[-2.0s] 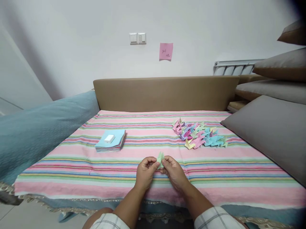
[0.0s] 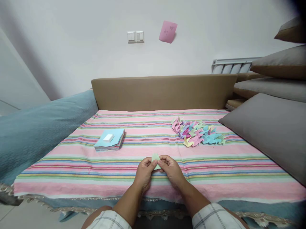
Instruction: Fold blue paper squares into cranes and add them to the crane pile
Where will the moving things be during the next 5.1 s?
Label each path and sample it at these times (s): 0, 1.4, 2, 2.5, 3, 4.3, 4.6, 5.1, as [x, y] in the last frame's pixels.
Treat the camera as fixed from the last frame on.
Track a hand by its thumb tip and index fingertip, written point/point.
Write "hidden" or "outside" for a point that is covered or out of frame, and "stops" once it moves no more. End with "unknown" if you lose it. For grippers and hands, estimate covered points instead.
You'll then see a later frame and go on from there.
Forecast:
light green paper crane: [156, 160] [157, 163] [158, 166] [156, 163] [155, 166] [156, 166] [157, 167] [157, 169]
left hand: [158, 161]/[156, 162] [162, 165]/[159, 164] [163, 167]/[160, 168] [160, 163]/[156, 165] [156, 160]/[153, 167] [159, 165]/[162, 166] [159, 167]/[162, 167] [160, 170]/[161, 171]
right hand: [158, 161]/[158, 160] [160, 160]/[160, 162] [160, 160]/[161, 163] [159, 160]/[159, 161] [153, 170]/[156, 172] [160, 163]/[159, 162] [160, 164]/[159, 164] [159, 165]/[158, 161]

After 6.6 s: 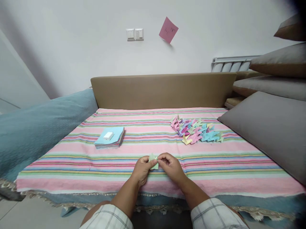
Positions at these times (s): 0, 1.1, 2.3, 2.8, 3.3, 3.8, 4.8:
light green paper crane: [153, 161] [152, 161] [161, 160] [157, 157] [159, 158] [158, 158] [159, 162]
right hand: [159, 161]/[158, 160] [153, 167]/[159, 173] [163, 156]/[163, 157] [159, 159]/[160, 158] [163, 155]/[164, 156] [159, 157]/[159, 157] [160, 157]/[160, 163]

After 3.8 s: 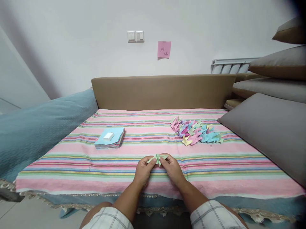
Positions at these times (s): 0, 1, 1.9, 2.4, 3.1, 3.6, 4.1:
right hand: [159, 158]/[159, 158] [160, 158]/[160, 164] [163, 155]/[163, 161] [166, 153]/[164, 159] [169, 152]/[167, 158] [160, 157]/[161, 163] [162, 155]/[163, 161]

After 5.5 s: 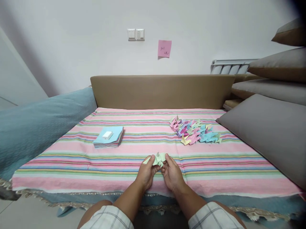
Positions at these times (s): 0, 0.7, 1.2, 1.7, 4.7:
light green paper crane: [159, 159] [158, 157] [156, 155] [160, 151] hidden
left hand: [155, 155]/[157, 157] [150, 153]/[151, 156] [152, 153]/[152, 155] [148, 152]/[151, 156] [164, 166]/[163, 171]
right hand: [166, 154]/[165, 158] [168, 152]/[169, 152] [163, 154]/[163, 153] [168, 149]/[168, 149] [185, 104]/[183, 104]

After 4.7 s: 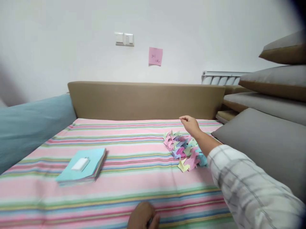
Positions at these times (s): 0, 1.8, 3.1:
blue paper square: [82, 164] [88, 162] [95, 158]
left hand: [159, 217]/[158, 225] [91, 170]/[89, 167] [95, 153]/[98, 153]
right hand: [182, 121]/[179, 120] [161, 198]/[159, 196] [160, 199]/[158, 196]

